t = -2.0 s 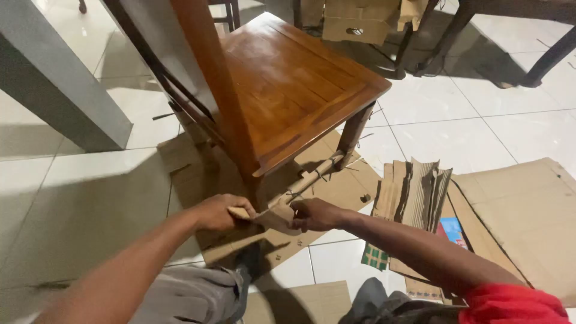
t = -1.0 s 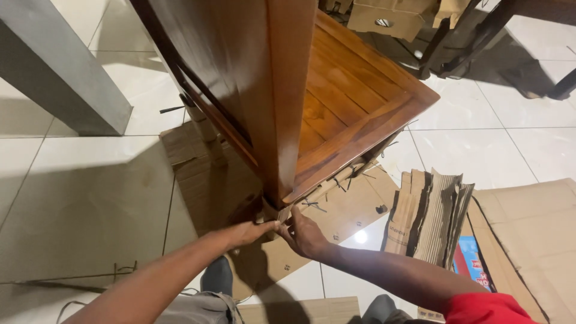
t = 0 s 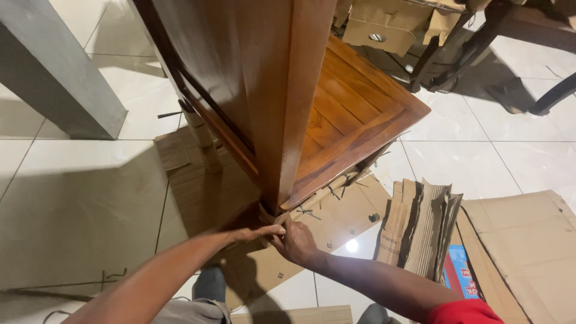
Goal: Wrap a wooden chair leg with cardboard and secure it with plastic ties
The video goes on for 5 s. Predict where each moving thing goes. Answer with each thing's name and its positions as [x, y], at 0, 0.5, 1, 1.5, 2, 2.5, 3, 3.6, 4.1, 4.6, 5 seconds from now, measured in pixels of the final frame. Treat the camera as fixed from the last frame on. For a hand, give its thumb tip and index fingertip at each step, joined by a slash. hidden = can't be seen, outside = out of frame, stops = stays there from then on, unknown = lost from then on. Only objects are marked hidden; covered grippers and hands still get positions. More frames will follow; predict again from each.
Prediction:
brown cardboard wrapping piece: [271, 219] [271, 221] [268, 220] [264, 223] [267, 232] [266, 235] [266, 225] stops
left hand: [291, 227]/[287, 237] [281, 226]/[277, 233] [285, 222]/[270, 236] [274, 232]/[256, 238] [260, 235]/[239, 235] [259, 255]/[238, 246] [225, 299]/[216, 290] outside/[180, 321] [180, 322]/[173, 321] outside outside
right hand: [273, 233]/[284, 231] [274, 232]/[290, 234] [273, 229]/[279, 233] [270, 232]/[272, 237] [258, 241]/[273, 237] [255, 257]/[268, 245] [275, 259]/[291, 220] [286, 272]/[297, 267] [267, 308]/[266, 296] [249, 318]/[249, 305] [257, 321]/[254, 312]

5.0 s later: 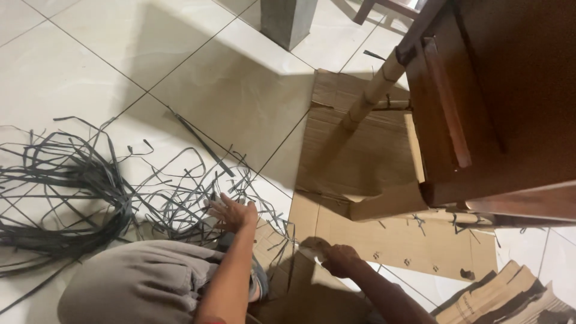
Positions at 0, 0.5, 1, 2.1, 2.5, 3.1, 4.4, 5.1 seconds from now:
brown cardboard wrapping piece: [388, 202] [388, 202] [388, 202] [388, 202] [388, 202] [388, 202] [415, 193] [410, 195]
black plastic tie: hidden hidden hidden [285, 205] [289, 207] [343, 234] [447, 246] [426, 212]
left hand: [248, 206]/[219, 193] [253, 207]/[232, 194] [273, 229]/[271, 222] [286, 207]/[286, 201] [292, 208]/[293, 202] [330, 249]/[333, 246] [437, 205]/[416, 182] [416, 188]/[415, 177]
right hand: [324, 264]/[324, 255] [328, 268]/[328, 268] [318, 269]/[323, 272] [325, 270]/[330, 270] [327, 266]/[330, 268] [354, 223]/[345, 216] [447, 252]/[446, 261] [415, 204]/[426, 197]

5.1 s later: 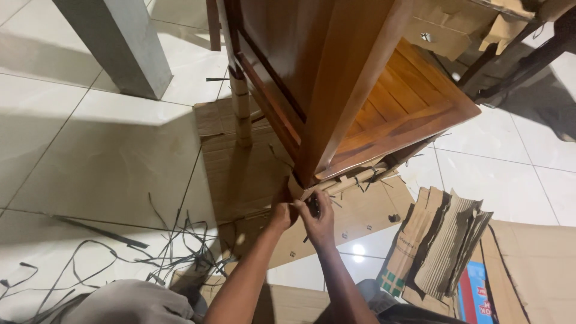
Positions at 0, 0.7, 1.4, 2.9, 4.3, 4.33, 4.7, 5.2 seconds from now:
black plastic tie: [309, 203] [301, 200] [291, 202] [299, 213] [293, 211] [293, 211] [292, 207] [294, 206]
left hand: [299, 185]/[298, 175] [289, 176]/[295, 171] [288, 206]/[290, 208] [302, 208]/[300, 207] [293, 219]/[292, 217] [293, 218]/[292, 216] [289, 209]/[291, 212] [295, 207]/[292, 211]
right hand: [296, 203]/[304, 191] [294, 203]/[302, 196] [295, 203]/[303, 196] [291, 221]/[292, 230] [296, 212]/[298, 222] [298, 212]/[299, 221] [297, 212]/[296, 219] [298, 219]/[301, 227]

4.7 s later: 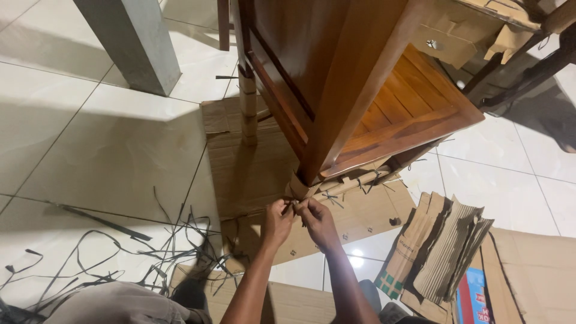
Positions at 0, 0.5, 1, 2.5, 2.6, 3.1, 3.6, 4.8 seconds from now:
right hand: [299, 208]/[298, 215] [299, 215]/[302, 222] [309, 213]/[313, 221] [305, 215]/[302, 212] [306, 215]/[303, 212] [304, 215]/[300, 211] [300, 213]/[301, 211] [305, 206]/[306, 203]

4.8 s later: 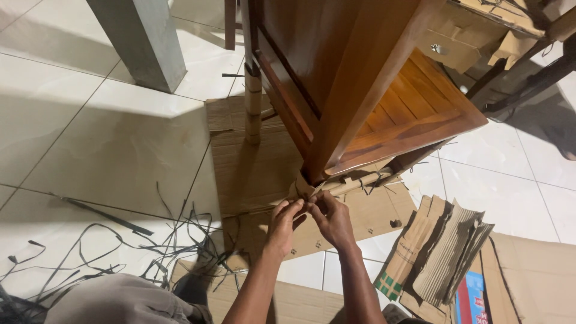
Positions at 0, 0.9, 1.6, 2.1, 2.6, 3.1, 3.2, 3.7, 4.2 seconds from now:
left hand: [304, 201]/[302, 201] [303, 211]/[301, 206] [295, 202]/[292, 203] [295, 198]/[286, 202] [290, 195]/[291, 199] [293, 195]/[289, 198] [291, 194]/[286, 197] [288, 182]/[290, 187] [288, 197]/[289, 200]
right hand: [308, 207]/[310, 204] [306, 208]/[305, 208] [317, 202]/[319, 203] [326, 193]/[324, 204] [333, 193]/[327, 202] [331, 191]/[329, 204] [333, 192]/[331, 205] [333, 188]/[336, 200] [317, 197]/[318, 199]

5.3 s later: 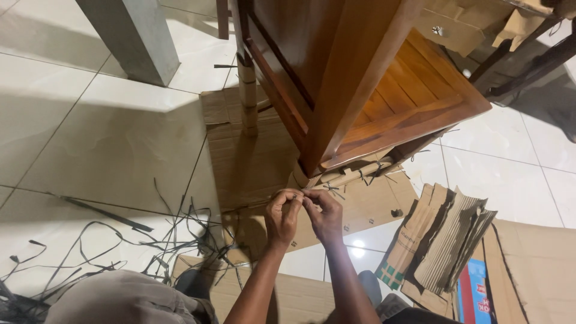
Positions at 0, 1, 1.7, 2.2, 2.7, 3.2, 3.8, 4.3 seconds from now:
left hand: [301, 197]/[302, 203] [301, 194]/[301, 194] [299, 194]/[298, 194] [297, 192]/[303, 198] [295, 191]/[301, 194] [301, 197]/[304, 192] [298, 193]/[298, 192] [293, 191]/[291, 187]
right hand: [301, 200]/[302, 192] [304, 198]/[303, 194] [306, 193]/[306, 191] [304, 196]/[303, 190] [302, 197]/[303, 192] [305, 197]/[304, 193] [304, 197]/[304, 193] [312, 193]/[316, 189]

